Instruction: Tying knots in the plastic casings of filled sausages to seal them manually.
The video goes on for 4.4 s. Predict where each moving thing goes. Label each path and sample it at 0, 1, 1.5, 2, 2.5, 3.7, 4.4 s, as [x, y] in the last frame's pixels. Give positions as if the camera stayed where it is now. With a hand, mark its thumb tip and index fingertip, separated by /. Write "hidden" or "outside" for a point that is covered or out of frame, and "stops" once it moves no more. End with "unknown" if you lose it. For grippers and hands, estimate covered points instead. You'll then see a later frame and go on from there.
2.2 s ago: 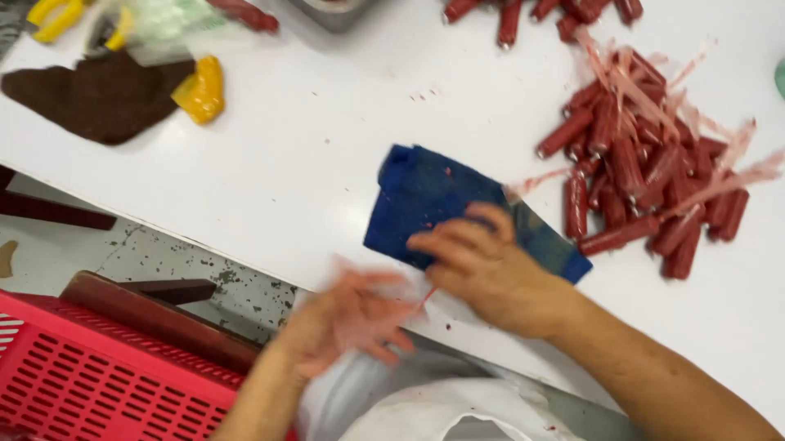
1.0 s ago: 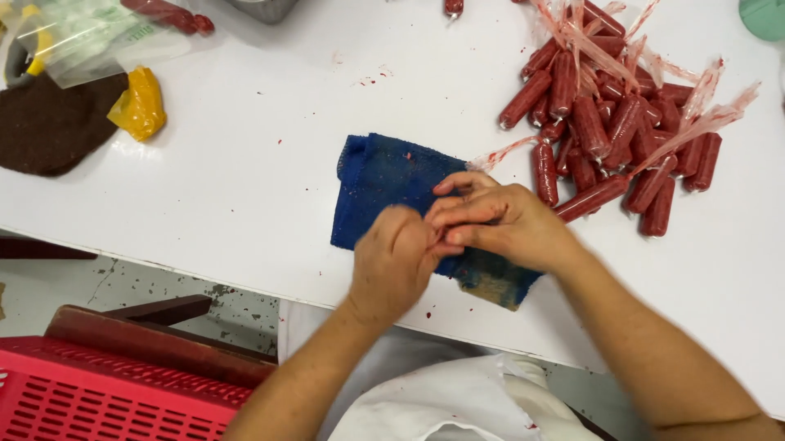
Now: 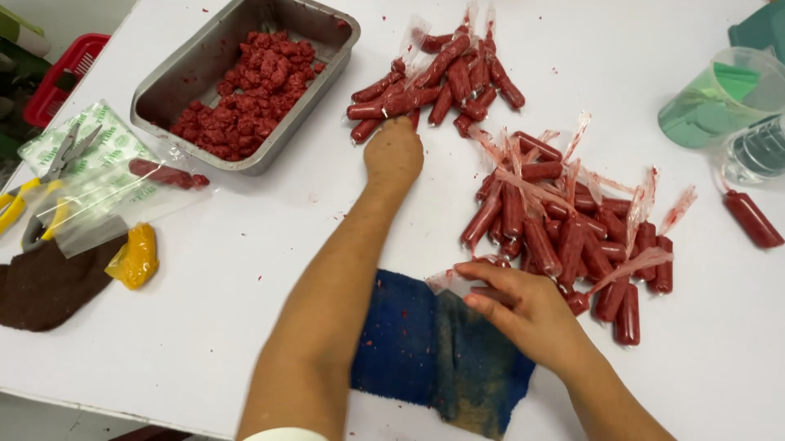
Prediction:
red sausage in plastic casing: [390, 123] [383, 422] [354, 406] outside [185, 325] outside [420, 377]
left hand: [410, 136]/[406, 130] [426, 398]/[403, 411] [388, 396]/[372, 404] [322, 349]/[330, 303] [225, 287]/[223, 279] outside [428, 364]/[417, 389]
right hand: [470, 301]/[460, 270] [440, 381]/[412, 363] [385, 360]/[408, 361] [314, 306]/[320, 307] [199, 195]/[190, 186] outside [433, 401]/[429, 411]

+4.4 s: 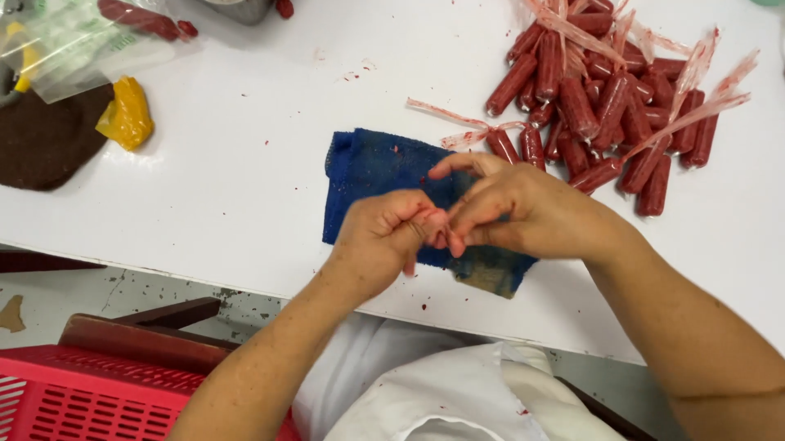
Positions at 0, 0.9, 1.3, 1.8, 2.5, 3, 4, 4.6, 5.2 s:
red sausage in plastic casing: [439, 230] [470, 220] [544, 156] stops
red sausage in plastic casing: outside outside outside [413, 192] [452, 211] [472, 215] [450, 239] [461, 223] [423, 241]
left hand: [450, 213]/[438, 238] [465, 114]/[477, 112] outside [407, 212]/[419, 181] [467, 180]/[448, 109] [524, 118]/[536, 130] [409, 86]/[389, 23] [499, 184]/[514, 169] [390, 304]/[435, 325]
right hand: [455, 244]/[452, 252] [466, 191]/[459, 190] [499, 194]/[481, 152] [489, 115]/[454, 97] [455, 169]/[435, 165] [478, 211]/[453, 214] [475, 210]/[456, 202] [472, 195]/[451, 200] [410, 306]/[403, 296]

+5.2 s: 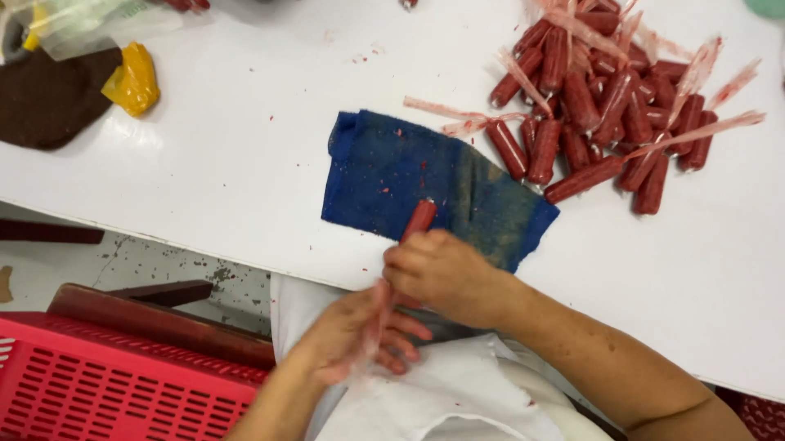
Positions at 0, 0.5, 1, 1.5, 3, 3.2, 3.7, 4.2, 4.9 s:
red sausage in plastic casing: [417, 227] [427, 388] [393, 180] [440, 224] hidden [470, 107] stops
red sausage in plastic casing: hidden hidden hidden hidden [431, 72] [406, 182] [376, 215] [347, 202] [215, 174]
left hand: [381, 283]/[424, 309] [413, 337]/[415, 331] [440, 202]/[436, 224] [473, 272]/[447, 194] [408, 91]/[415, 79] [416, 171]/[422, 141] [406, 217]/[367, 232] [370, 215]/[367, 192] [254, 149]/[276, 125]
right hand: [400, 288]/[394, 279] [467, 374]/[466, 380] [428, 175]/[428, 173] [448, 228]/[444, 238] [507, 89]/[474, 52] [441, 87]/[433, 57] [433, 208]/[372, 175] [359, 190]/[360, 196] [240, 43]/[255, 49]

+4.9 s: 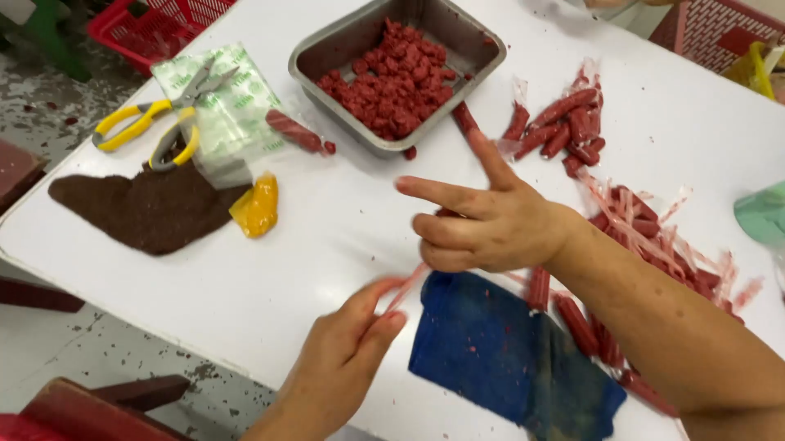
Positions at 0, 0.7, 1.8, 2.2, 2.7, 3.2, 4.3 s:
red sausage in plastic casing: [362, 337] [408, 295] [504, 364] [518, 398] [539, 371] [635, 315] [635, 315]
red sausage in plastic casing: [465, 119] [465, 119] [465, 119] [465, 119] [465, 119] [467, 116] [529, 342]
left hand: [397, 315]/[405, 286] [423, 268]/[429, 282] [512, 394]/[525, 389] [551, 416]/[522, 396] [583, 359]/[589, 365] [499, 154]/[491, 117] [510, 244]/[511, 240]
right hand: [427, 237]/[432, 240] [447, 290]/[431, 304] [547, 397]/[543, 398] [552, 409]/[528, 403] [539, 353]/[537, 347] [632, 317]/[654, 256] [611, 237]/[593, 263]

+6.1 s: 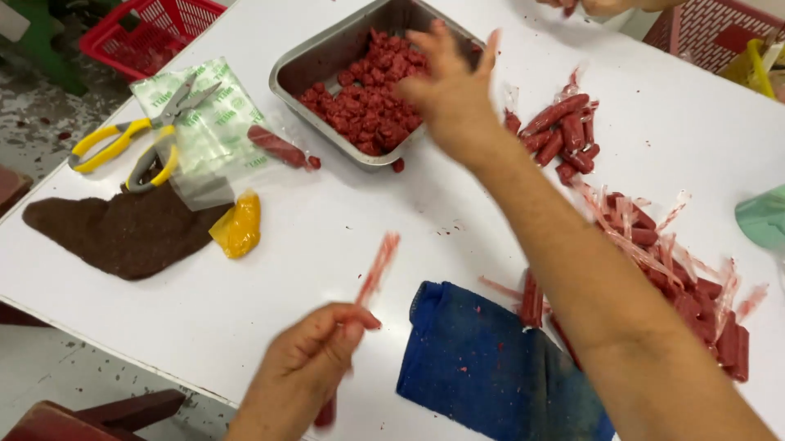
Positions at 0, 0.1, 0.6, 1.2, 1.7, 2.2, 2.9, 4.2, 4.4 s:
red sausage in plastic casing: [329, 398] [317, 318] [420, 425] outside outside [530, 416] [610, 315] [592, 320] [592, 320]
red sausage in plastic casing: [512, 123] [512, 123] [512, 123] hidden hidden hidden [516, 140] [473, 395] [459, 394]
left hand: [358, 322]/[378, 328] [345, 276]/[358, 271] [427, 409]/[439, 403] outside [546, 429]/[537, 432] outside/[506, 408] [542, 174]/[529, 148] [497, 418]/[485, 408] [481, 418]/[467, 410]
right hand: [419, 100]/[405, 92] [388, 159]/[333, 138] [491, 347]/[485, 365] outside outside [522, 400]/[524, 384] [592, 323]/[586, 290] [505, 409]/[492, 378] [494, 388]/[482, 365]

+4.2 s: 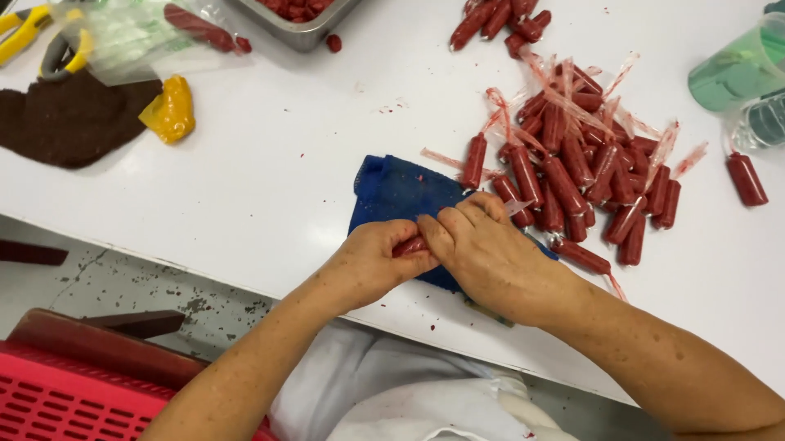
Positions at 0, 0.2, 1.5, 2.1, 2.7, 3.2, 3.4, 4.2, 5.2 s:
red sausage in plastic casing: [411, 246] [390, 244] [251, 143] [337, 226] [474, 288] [489, 237] [489, 244] [523, 242] hidden
red sausage in plastic casing: [471, 26] [471, 26] [471, 26] [471, 26] [471, 26] [471, 26] [471, 26] [471, 26] [445, 219]
left hand: [429, 260]/[422, 257] [414, 259]/[405, 258] [325, 172]/[339, 182] [358, 253]/[384, 264] [455, 283]/[462, 284] [467, 250]/[457, 237] [472, 262]/[452, 250] [441, 166]/[453, 160] [459, 236]/[453, 207]
right hand: [438, 253]/[426, 228] [427, 236]/[417, 218] outside [437, 201]/[435, 226] [482, 278]/[482, 279] [468, 252]/[458, 258] [467, 259]/[450, 248] [483, 221]/[468, 228] [504, 150]/[494, 113]

